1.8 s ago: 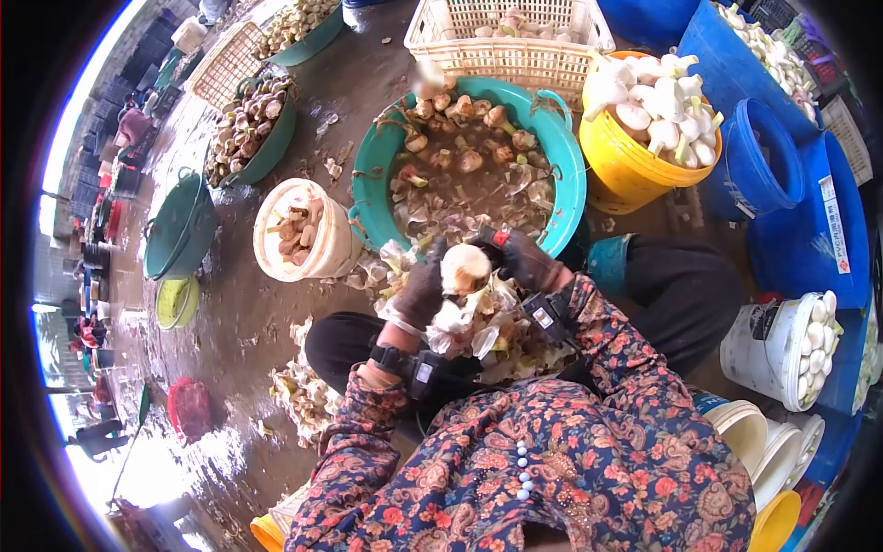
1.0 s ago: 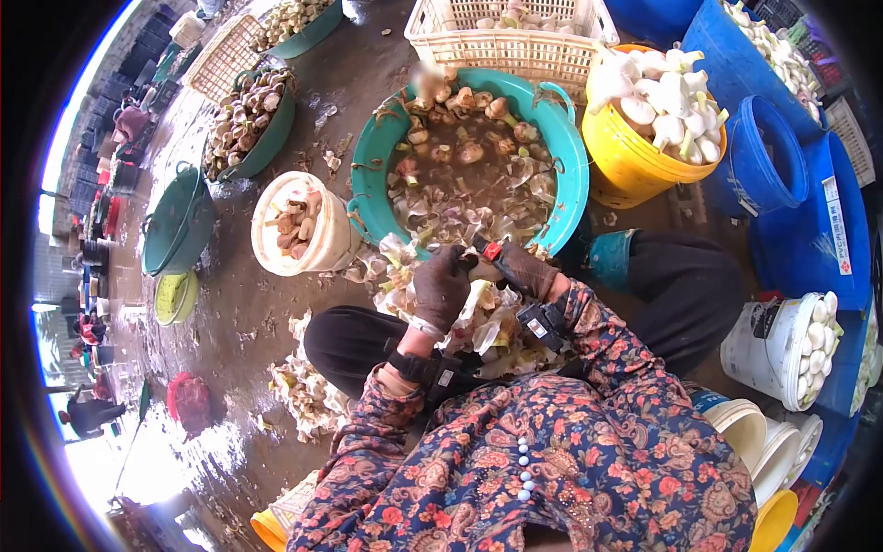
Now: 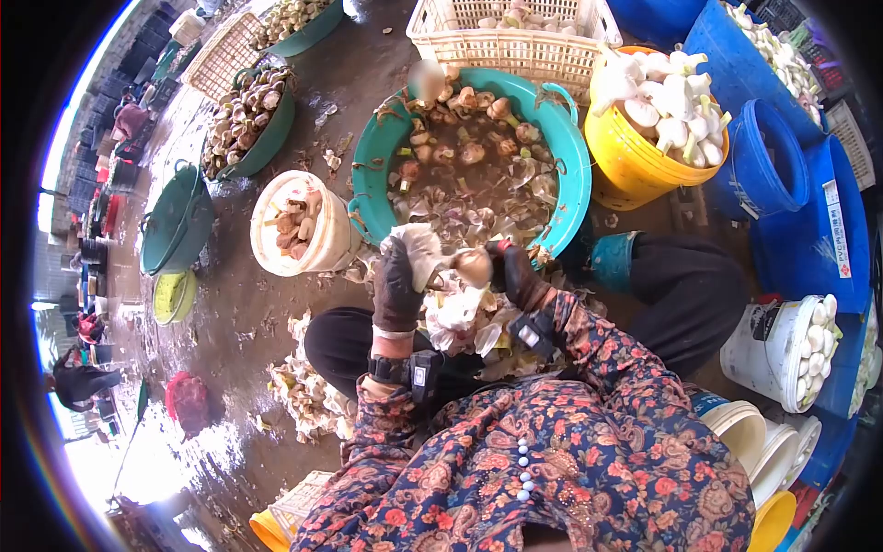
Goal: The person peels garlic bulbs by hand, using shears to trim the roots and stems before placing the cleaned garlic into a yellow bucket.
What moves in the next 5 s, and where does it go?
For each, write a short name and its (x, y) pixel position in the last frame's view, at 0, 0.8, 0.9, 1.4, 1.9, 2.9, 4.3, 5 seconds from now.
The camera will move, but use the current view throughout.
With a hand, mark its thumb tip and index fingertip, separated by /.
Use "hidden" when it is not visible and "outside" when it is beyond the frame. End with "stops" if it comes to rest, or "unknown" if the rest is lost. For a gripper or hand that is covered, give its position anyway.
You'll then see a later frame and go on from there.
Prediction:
small red-handled cutting tool: (502, 247) (675, 95) (699, 61) (609, 82) (506, 193) (523, 233) (536, 234) (525, 225)
garlic bulb: (472, 266) (684, 78) (689, 44) hidden hidden hidden hidden hidden
garlic bulb: hidden hidden hidden hidden (452, 181) (486, 231) (502, 218) (485, 225)
left hand: (404, 250)/(415, 236) (444, 187)/(426, 181) (449, 173)/(426, 167) (448, 163)/(445, 151) (461, 190)/(445, 167) (494, 230)/(495, 223) (446, 263)/(444, 237) (500, 290)/(478, 254)
right hand: (483, 249)/(478, 251) (668, 83)/(673, 82) (689, 53)/(702, 51) (597, 67)/(606, 49) (493, 180)/(497, 193) (505, 221)/(503, 225) (520, 219)/(507, 196) (510, 221)/(487, 215)

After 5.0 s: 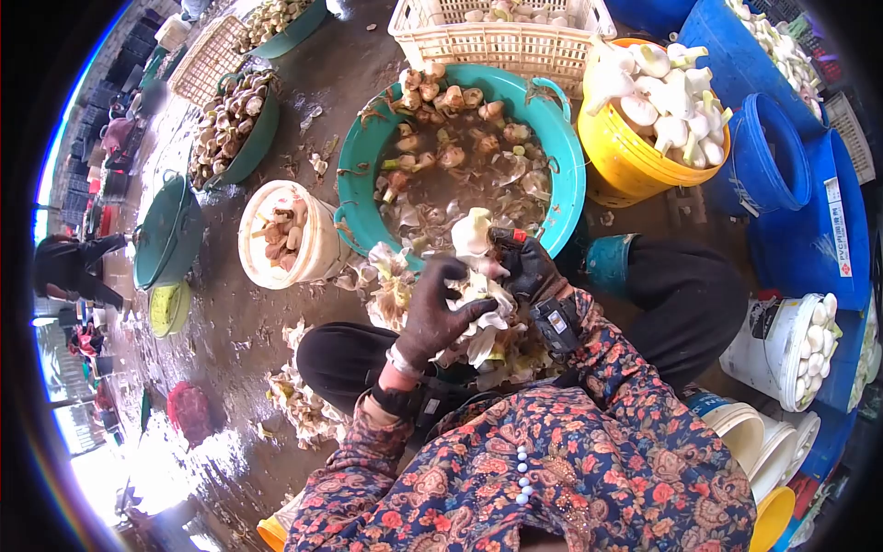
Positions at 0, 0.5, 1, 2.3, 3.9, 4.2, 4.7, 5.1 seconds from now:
small red-handled cutting tool: (516, 236) (499, 228) (505, 210) (475, 207) (475, 249) (518, 207) (516, 207) (575, 153)
garlic bulb: (473, 237) (476, 247) (484, 220) hidden hidden hidden hidden hidden
garlic bulb: hidden hidden hidden (460, 202) (454, 235) (489, 226) (488, 229) (488, 219)
left hand: (490, 308)/(466, 270) (480, 307)/(482, 299) (488, 231)/(480, 212) (442, 181)/(460, 196) (427, 244)/(427, 230) (405, 266)/(408, 258) (443, 252)/(427, 212) (422, 255)/(426, 252)
right hand: (499, 232)/(475, 227) (483, 240)/(469, 239) (493, 206)/(475, 213) (464, 203)/(475, 194) (463, 238)/(467, 230) (506, 198)/(492, 203) (500, 198)/(491, 209) (505, 205)/(480, 205)

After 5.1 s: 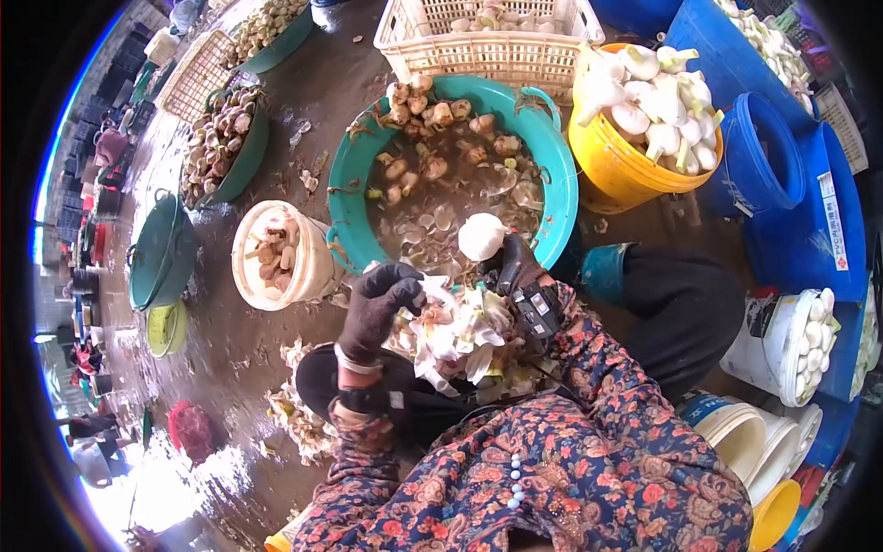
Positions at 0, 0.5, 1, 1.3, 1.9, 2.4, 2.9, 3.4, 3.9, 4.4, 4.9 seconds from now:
small red-handled cutting tool: (567, 167) (667, 76) (680, 56) (533, 126) (477, 235) (496, 246) (495, 250) (487, 252) (475, 265) (480, 287) (477, 241)
garlic bulb: (481, 236) (687, 73) hidden hidden hidden hidden hidden hidden hidden hidden hidden
garlic bulb: hidden hidden hidden (413, 198) (448, 238) (465, 255) (456, 274) (477, 278) (472, 286) (451, 277) (458, 261)
left hand: (416, 280)/(420, 276) (432, 253)/(421, 240) (402, 191)/(381, 183) (420, 206)/(417, 198) (466, 252)/(450, 220) (475, 277)/(458, 242) (456, 284)/(456, 266) (462, 293)/(463, 270) (457, 281)/(455, 282) (434, 276)/(437, 264) (412, 284)/(416, 273)
right hand: (498, 222)/(472, 222) (660, 59)/(678, 64) (669, 50)/(692, 47) (513, 116)/(521, 122) (462, 226)/(473, 236) (469, 260)/(452, 250) (476, 242)/(471, 257) (474, 244)/(459, 270) (460, 283)/(454, 266) (459, 298)/(445, 259) (459, 243)/(457, 240)

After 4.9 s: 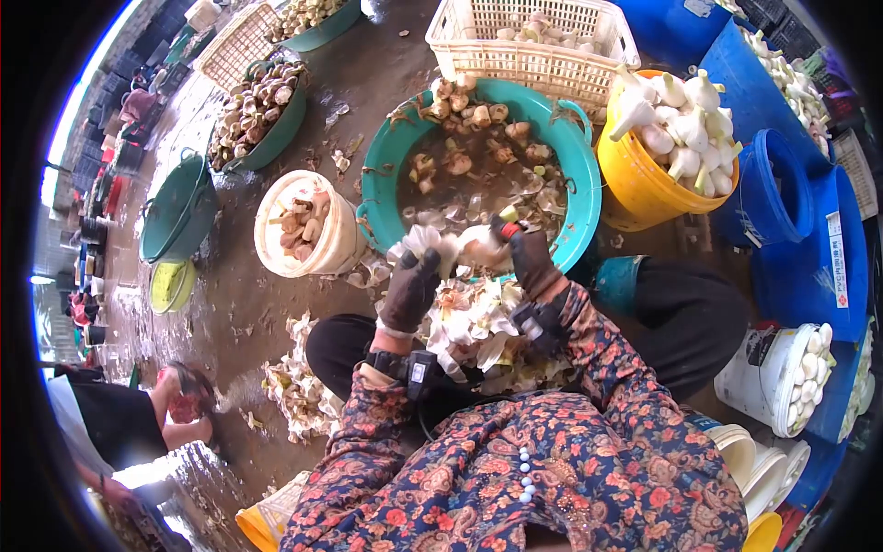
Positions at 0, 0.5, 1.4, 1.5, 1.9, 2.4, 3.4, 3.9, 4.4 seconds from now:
small red-handled cutting tool: (508, 230) (532, 219) (637, 115) (636, 115) (613, 121) (504, 221) (492, 259) (484, 284) (528, 220)
garlic bulb: (487, 247) (506, 229) (659, 85) hidden hidden hidden hidden hidden hidden
garlic bulb: hidden hidden hidden hidden hidden (479, 225) (464, 248) (456, 262) (496, 230)
left hand: (444, 259)/(449, 250) (441, 290)/(424, 259) (460, 230)/(448, 226) (440, 202)/(424, 195) (449, 182)/(437, 180) (496, 239)/(480, 214) (476, 295)/(470, 274) (431, 254)/(447, 255) (476, 347)/(472, 327)
right hand: (491, 229)/(489, 228) (498, 247)/(497, 217) (630, 103)/(651, 92) (630, 103)/(648, 91) (591, 106)/(601, 88) (494, 218)/(494, 211) (480, 275)/(486, 273) (473, 282)/(460, 257) (517, 209)/(493, 215)

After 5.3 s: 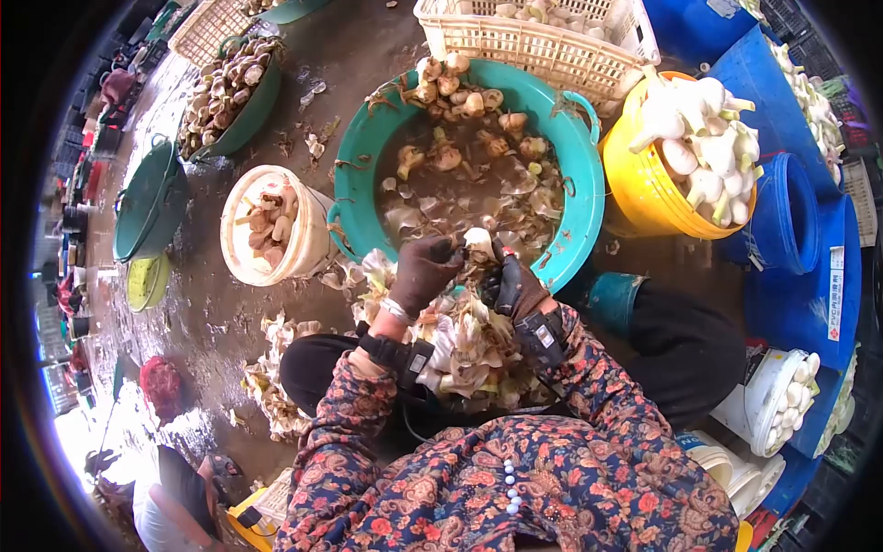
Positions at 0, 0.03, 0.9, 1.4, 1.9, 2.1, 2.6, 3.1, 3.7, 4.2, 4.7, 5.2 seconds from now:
small red-handled cutting tool: (508, 253) (506, 254) (515, 263) (512, 274) (504, 275) (500, 265) (492, 243) (485, 225) (503, 244) (496, 258) (489, 302) (488, 294)
garlic bulb: (477, 246) (478, 246) (485, 246) (478, 259) (473, 264) (480, 256) (525, 75) hidden hidden hidden hidden hidden
garlic bulb: hidden hidden hidden hidden hidden hidden (406, 158) (451, 205) (464, 242) (481, 283) (468, 268) (448, 258)
left hand: (461, 258)/(456, 251) (459, 257)/(455, 250) (418, 258)/(407, 249) (436, 260)/(432, 255) (450, 266)/(433, 268) (404, 256)/(393, 253) (418, 184)/(393, 153) (442, 220)/(448, 179) (472, 263)/(468, 233) (475, 285)/(470, 255) (439, 285)/(442, 254) (433, 277)/(436, 255)
right hand: (495, 235)/(477, 257) (494, 237)/(477, 259) (504, 250)/(496, 266) (498, 263)/(493, 285) (496, 263)/(488, 287) (496, 259)/(497, 286) (560, 115)/(532, 123) (475, 217)/(487, 204) (486, 230)/(491, 236) (478, 255)/(483, 258) (474, 298)/(470, 245) (473, 281)/(476, 238)

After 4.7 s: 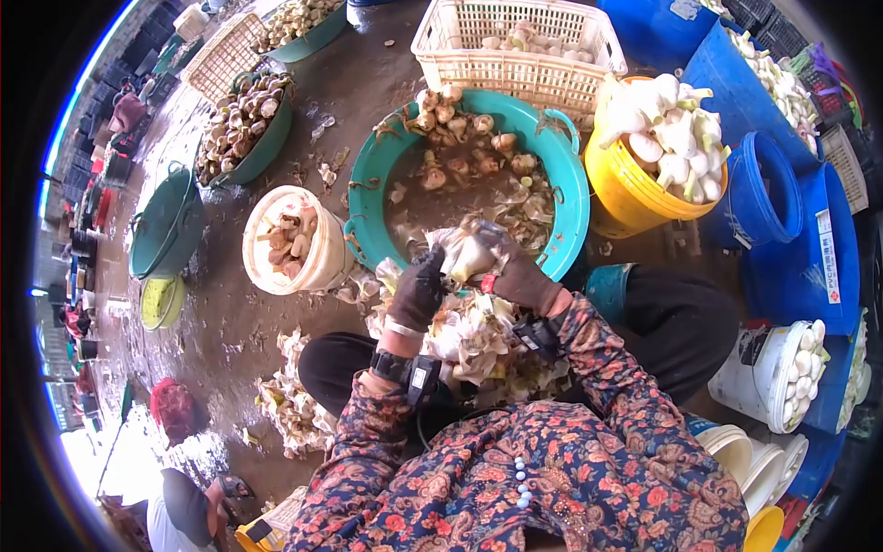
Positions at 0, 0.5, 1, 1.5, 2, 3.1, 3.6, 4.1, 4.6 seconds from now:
small red-handled cutting tool: (488, 282) (487, 273) (486, 294) (546, 231) (583, 219) (692, 167) (717, 119) (516, 198) (525, 240)
garlic bulb: (469, 253) (451, 241) (462, 270) (510, 242) (542, 228) (713, 156) hidden hidden hidden
garlic bulb: hidden hidden hidden hidden hidden hidden (434, 175) (484, 194) (489, 233)
heap of garlic peels: (466, 333) (466, 333) (466, 333) (466, 333) (431, 323) hidden (338, 317) stops
left hand: (445, 273)/(447, 245) (439, 260)/(441, 241) (443, 283)/(440, 254) (397, 280)/(406, 269) (526, 362)/(538, 341) (445, 247)/(433, 237) (439, 189)/(422, 179) (495, 205)/(483, 191) (496, 254)/(482, 230)
right hand: (475, 279)/(469, 234) (473, 263)/(474, 226) (468, 297)/(463, 267) (530, 228)/(514, 229) (571, 206)/(558, 206) (683, 157)/(688, 146) (712, 106)/(722, 98) (512, 194)/(526, 202) (511, 232)/(505, 233)

